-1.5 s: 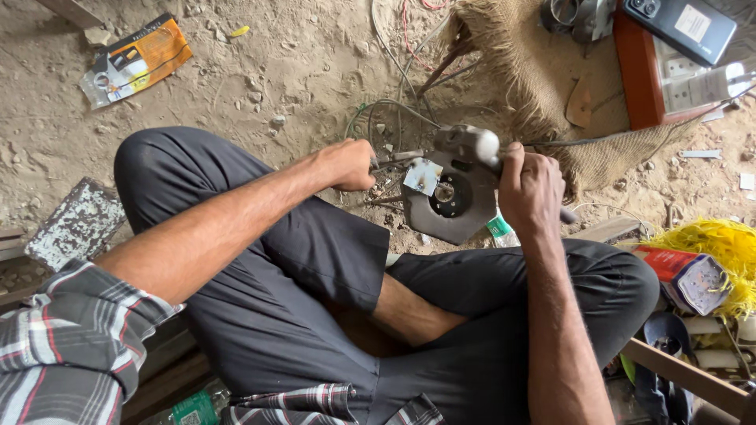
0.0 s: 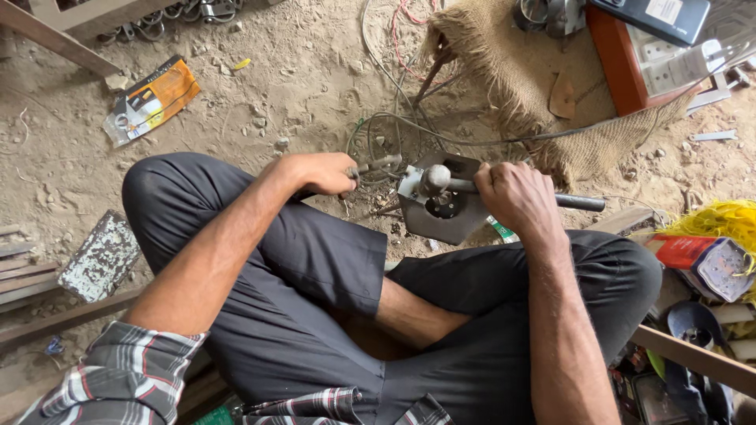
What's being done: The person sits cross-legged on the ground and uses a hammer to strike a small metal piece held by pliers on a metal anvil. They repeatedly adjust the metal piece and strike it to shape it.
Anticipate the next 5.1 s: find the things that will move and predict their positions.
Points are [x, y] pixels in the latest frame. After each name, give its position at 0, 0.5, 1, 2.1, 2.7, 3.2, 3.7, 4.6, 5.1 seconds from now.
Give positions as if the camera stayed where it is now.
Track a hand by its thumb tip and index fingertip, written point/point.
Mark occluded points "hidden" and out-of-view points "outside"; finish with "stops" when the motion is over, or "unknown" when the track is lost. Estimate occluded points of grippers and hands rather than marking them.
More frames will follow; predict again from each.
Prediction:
hammer with dark metal handle: [470, 187] [469, 185] [469, 185] [470, 184] [468, 183] [465, 185] [464, 186] [479, 168] [463, 183]
metal pliers: [369, 168] [367, 180] [366, 175] [387, 163] [375, 156] stops
small square metal piece: [411, 182] [411, 182] [411, 179] [415, 170] [404, 166] stops
left hand: [341, 187]/[336, 192] [338, 191]/[351, 179] [330, 180]/[332, 183] [364, 182]/[357, 184] [349, 175]/[345, 180] stops
right hand: [483, 165]/[495, 190] [483, 166]/[497, 190] [482, 167]/[498, 194] [477, 165]/[495, 192] [477, 165]/[492, 188] [472, 168]/[489, 197] [469, 170]/[486, 191] [496, 152]/[490, 184] [470, 165]/[486, 188]

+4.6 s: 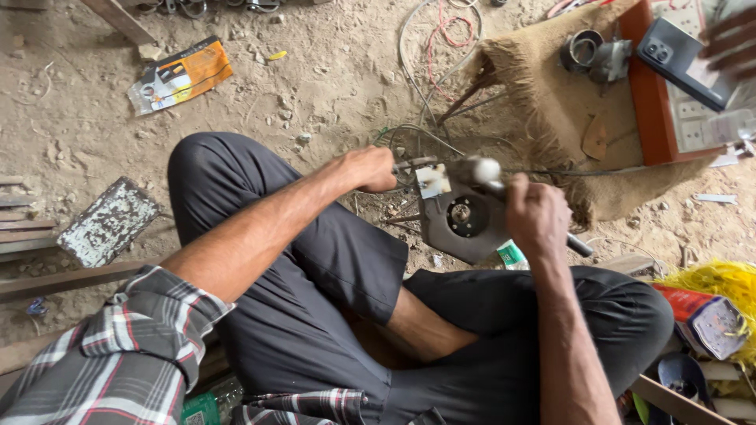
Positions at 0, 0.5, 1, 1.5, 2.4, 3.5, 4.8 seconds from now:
hammer with dark metal handle: [503, 191] [485, 204] [504, 196] [502, 203] [502, 195] [527, 187] [488, 196]
metal pliers: [405, 165] [402, 164] [402, 165] [401, 169] [404, 175] [410, 178] [405, 186]
small square metal piece: [432, 179] [427, 177] [428, 180] [428, 183] [430, 189] [434, 194] [431, 203]
left hand: [374, 178]/[372, 181] [373, 180]/[371, 183] [372, 180]/[368, 183] [367, 184]/[366, 187] [370, 187]/[369, 192] [377, 191]/[373, 193] [382, 196]/[377, 195]
right hand: [522, 178]/[511, 208] [495, 187]/[506, 211] [521, 183]/[529, 207] [519, 190]/[529, 206] [521, 183]/[528, 214] [543, 179]/[518, 175] [501, 180]/[491, 191]

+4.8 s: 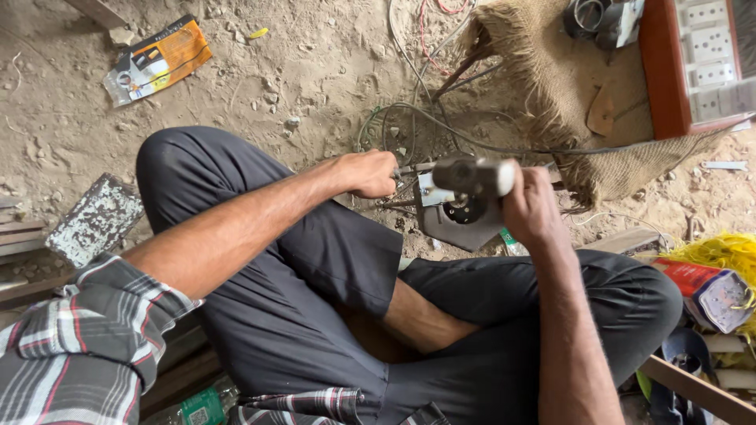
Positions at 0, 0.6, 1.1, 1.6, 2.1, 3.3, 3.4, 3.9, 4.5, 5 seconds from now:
hammer with dark metal handle: [494, 183] [508, 172] [498, 180] [494, 186] [510, 161] [488, 177] [502, 160] [484, 192] [498, 178] [490, 186]
metal pliers: [406, 171] [414, 173] [408, 172] [409, 171] [399, 152] [398, 152] [402, 151] [400, 158] [406, 165] [406, 166]
small square metal piece: [433, 189] [438, 191] [435, 191] [435, 192] [428, 168] [423, 169] [428, 168] [421, 172] [434, 182] [431, 182]
left hand: [381, 183]/[377, 182] [382, 183]/[376, 185] [383, 183]/[383, 178] [379, 183]/[380, 181] [373, 165]/[368, 173] [371, 166]/[370, 172] [371, 166]/[369, 172] [373, 170]/[371, 176] [374, 178]/[369, 183] [377, 177]/[373, 182]
right hand: [508, 165]/[497, 177] [534, 154]/[516, 187] [515, 163]/[518, 197] [511, 168]/[520, 197] [531, 151]/[514, 182] [509, 161]/[510, 197] [523, 156]/[508, 188] [502, 168]/[509, 198] [519, 167]/[495, 185] [508, 167]/[512, 201]

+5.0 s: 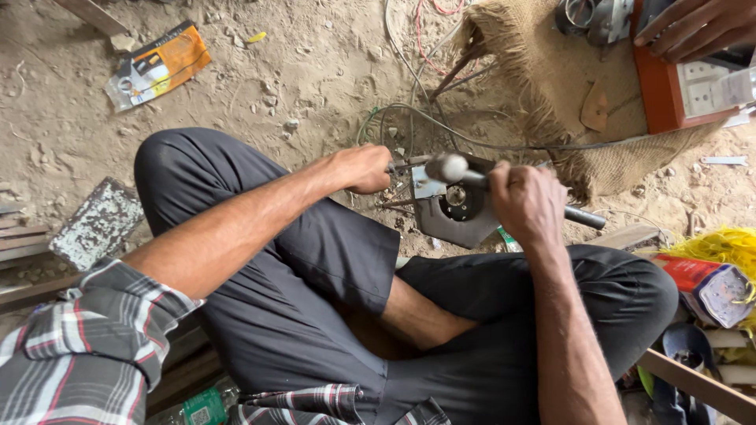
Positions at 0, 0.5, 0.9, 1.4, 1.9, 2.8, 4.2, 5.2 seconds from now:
hammer with dark metal handle: [484, 182] [473, 184] [508, 173] [499, 181] [494, 198] [490, 203] [499, 212] [499, 212]
small square metal piece: [426, 181] [419, 182] [425, 175] [430, 183] [428, 187] [430, 187] [434, 195] [433, 196]
blue smartphone with white sticker: [697, 33] [697, 33] [697, 33] [697, 33] [697, 33] [697, 33] [669, 8] outside
left hand: [372, 177]/[368, 182] [372, 179]/[366, 184] [368, 173]/[363, 178] [378, 177]/[370, 179] [370, 178]/[362, 182] [371, 176]/[365, 182] [383, 186]/[375, 189] [384, 188]/[375, 191]
right hand: [502, 163]/[507, 196] [489, 166]/[498, 194] [530, 158]/[533, 192] [515, 163]/[524, 188] [514, 188]/[511, 192] [509, 190]/[514, 186] [655, 43]/outside [705, 20]/outside

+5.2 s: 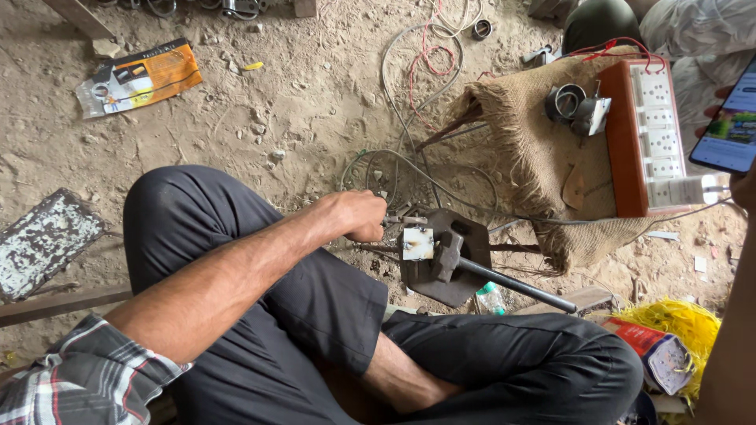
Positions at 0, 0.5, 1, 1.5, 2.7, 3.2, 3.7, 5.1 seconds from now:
hammer with dark metal handle: [478, 270] [478, 270] [478, 270] [478, 270] [478, 270] [475, 266] [488, 237] [485, 240]
metal pliers: [396, 221] [397, 218] [397, 217] [398, 218] [396, 218] [392, 214] [388, 212] [390, 204]
small square metal piece: [417, 243] [419, 242] [420, 241] [421, 240] [418, 242] [414, 239] [411, 233] [412, 226]
blue smartphone with white sticker: [732, 122] [730, 145] [727, 152] [725, 159] [656, 118] [668, 122] stops
left hand: [370, 229]/[359, 230] [367, 228]/[357, 234] [370, 227]/[360, 229] [366, 226]/[358, 232] [367, 228]/[358, 232] [367, 223]/[354, 218] [357, 214]/[346, 219] [358, 212]/[355, 215]

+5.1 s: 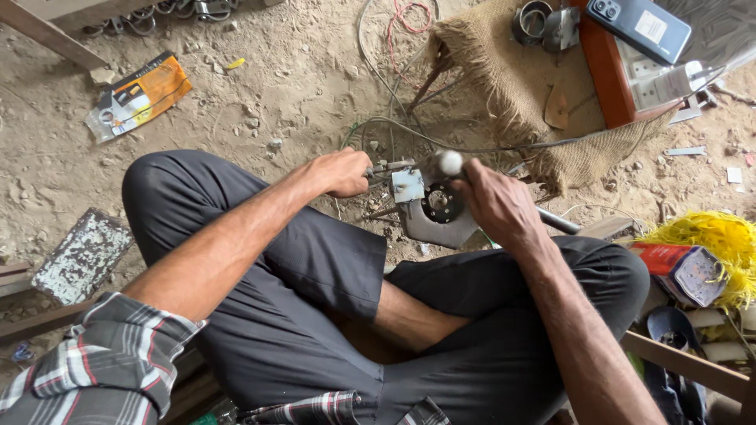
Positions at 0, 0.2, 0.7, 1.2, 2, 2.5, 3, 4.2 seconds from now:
hammer with dark metal handle: [475, 181] [483, 167] [487, 170] [465, 189] [450, 183] [453, 187] stops
small square metal piece: [408, 185] [412, 176] [410, 180] [404, 185] [399, 170] [393, 178] [392, 177] [402, 181]
left hand: [353, 182]/[351, 186] [352, 179]/[354, 184] [353, 181]/[361, 177] [359, 185]/[357, 179] [359, 176]/[359, 173] [349, 182]/[361, 165] [347, 181]/[358, 160] [349, 186]/[363, 178]
right hand: [457, 184]/[475, 187] [467, 174]/[473, 156] [470, 181]/[480, 176] [441, 196]/[460, 186] [436, 198]/[453, 183] [439, 195]/[450, 180] [438, 197]/[444, 178] [436, 200]/[440, 181]

